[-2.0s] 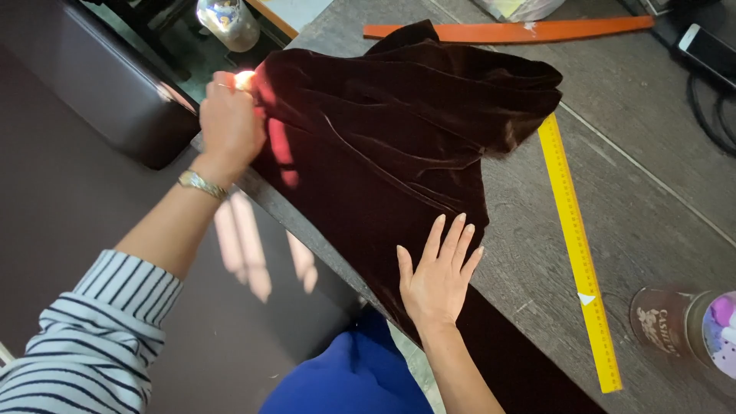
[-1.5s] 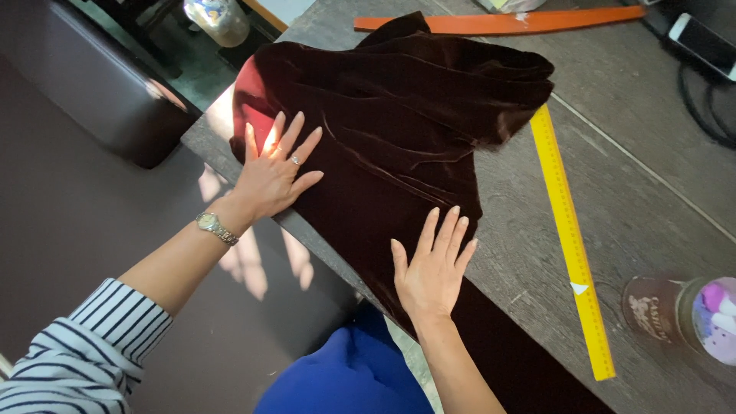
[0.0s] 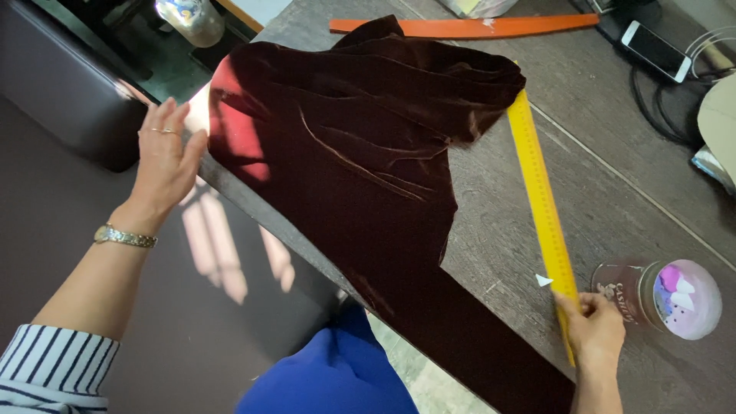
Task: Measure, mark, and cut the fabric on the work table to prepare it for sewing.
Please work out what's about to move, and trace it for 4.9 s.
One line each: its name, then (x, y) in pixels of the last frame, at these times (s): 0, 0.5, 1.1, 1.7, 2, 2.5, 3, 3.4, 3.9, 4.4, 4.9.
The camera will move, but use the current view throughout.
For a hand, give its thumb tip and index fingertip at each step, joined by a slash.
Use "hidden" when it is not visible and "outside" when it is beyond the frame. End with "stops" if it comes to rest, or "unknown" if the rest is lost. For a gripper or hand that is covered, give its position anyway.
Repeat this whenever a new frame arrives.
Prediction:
yellow straight ruler: (547, 224) (504, 191) (302, 188) (320, 210) (306, 233) (330, 210) (336, 196) stops
left hand: (202, 136)/(187, 108) (164, 117)/(160, 103) (183, 94)/(192, 90) (184, 101)/(192, 95) (164, 124)/(170, 118) (190, 99)/(198, 96) (214, 87)/(211, 87) (213, 88)/(207, 88) (207, 88)/(204, 92) (202, 88)/(199, 88) (201, 92)/(200, 93)
right hand: (559, 292)/(572, 301) (526, 293)/(527, 298) (384, 245)/(389, 253) (418, 288)/(420, 289) (428, 318)/(425, 309) (459, 303)/(464, 295) (464, 297)/(469, 289) (454, 299)/(464, 285) (449, 305)/(458, 292) (451, 304)/(459, 290) (455, 306)/(461, 291)

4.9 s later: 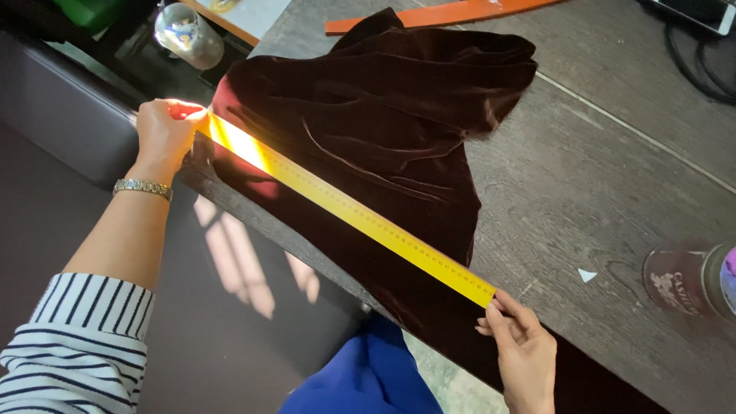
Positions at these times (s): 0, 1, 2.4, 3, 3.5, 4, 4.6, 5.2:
right hand: (490, 310)/(495, 293) (487, 313)/(495, 291) (483, 314)/(492, 293) (454, 315)/(459, 289) (453, 316)/(458, 287) (452, 315)/(455, 290) (498, 314)/(491, 298) (496, 317)/(490, 302)

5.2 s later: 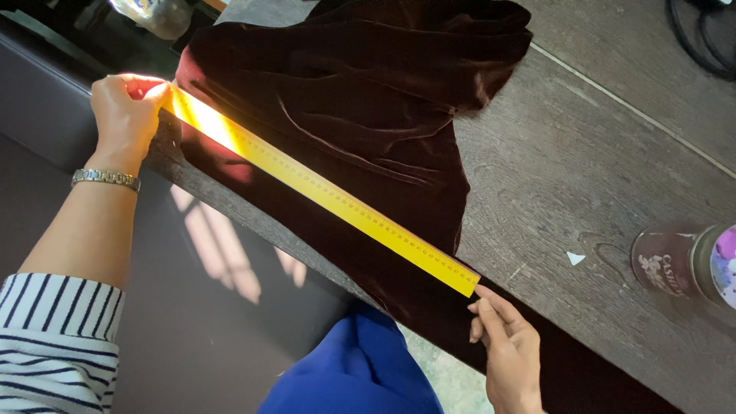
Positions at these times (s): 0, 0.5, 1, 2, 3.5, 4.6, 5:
right hand: (483, 303)/(477, 288) (456, 304)/(460, 280) (440, 307)/(446, 277) (446, 308)/(450, 281) (485, 307)/(477, 291) (439, 303)/(441, 273) (438, 303)/(442, 272)

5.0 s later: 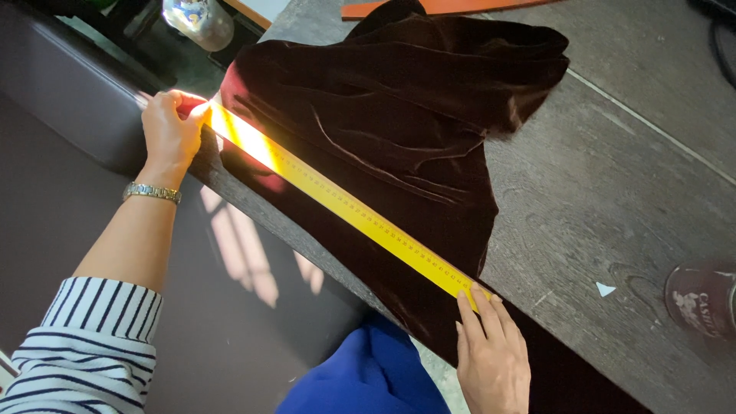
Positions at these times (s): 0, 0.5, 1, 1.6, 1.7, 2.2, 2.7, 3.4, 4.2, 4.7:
left hand: (207, 106)/(205, 107) (214, 111)/(198, 122) (216, 110)/(200, 116) (231, 117)/(210, 116) (230, 116)/(210, 117) (231, 114)/(209, 117) (229, 113)/(206, 116) (225, 114)/(207, 114) (224, 113)/(202, 112) (224, 111)/(200, 116)
right hand: (458, 325)/(464, 293) (460, 324)/(463, 293) (460, 325)/(462, 293) (458, 324)/(463, 293) (458, 325)/(463, 294) (455, 326)/(464, 295) (402, 309)/(412, 272) (453, 331)/(464, 297) stops

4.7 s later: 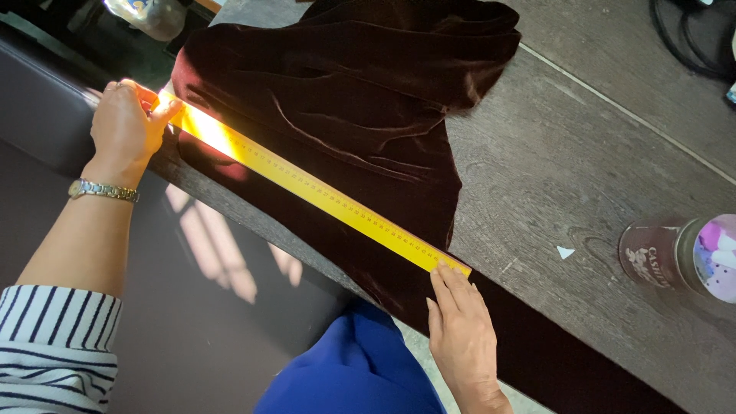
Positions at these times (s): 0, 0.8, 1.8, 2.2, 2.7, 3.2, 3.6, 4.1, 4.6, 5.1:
yellow straight ruler: (308, 190) (304, 183) (320, 191) (326, 194) (334, 200) (338, 205) (338, 207) (339, 206) (337, 206) (333, 206)
white triangular tailor's chalk: (565, 252) (565, 252) (568, 250) (534, 252) (471, 245) (453, 254) (453, 255) (452, 254) (470, 242) (467, 239)
left hand: (179, 103)/(153, 109) (414, 281)/(424, 256) (425, 283)/(431, 268) (424, 282)/(432, 267) (423, 288)/(434, 274) stops
right hand: (429, 302)/(432, 272) (433, 298)/(434, 269) (560, 254)/(569, 247) (534, 257)/(533, 246) (473, 248)/(464, 236) (457, 253)/(452, 255) (456, 255)/(452, 256) (458, 253)/(455, 256) (476, 244)/(471, 245) (471, 240)/(466, 239)

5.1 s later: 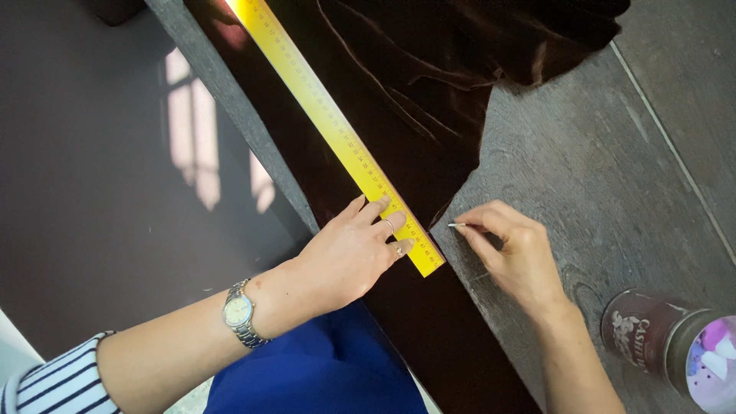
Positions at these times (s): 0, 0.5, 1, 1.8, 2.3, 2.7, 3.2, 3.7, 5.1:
yellow straight ruler: (328, 124) (308, 97) (316, 110) (283, 158) (282, 163) (264, 147) (252, 139) (249, 152) (239, 139)
left hand: (381, 259)/(401, 249) (383, 220)/(399, 207) outside outside outside outside outside outside outside
right hand: (460, 228)/(455, 224) (453, 280)/(450, 261) (450, 293)/(447, 276) unknown

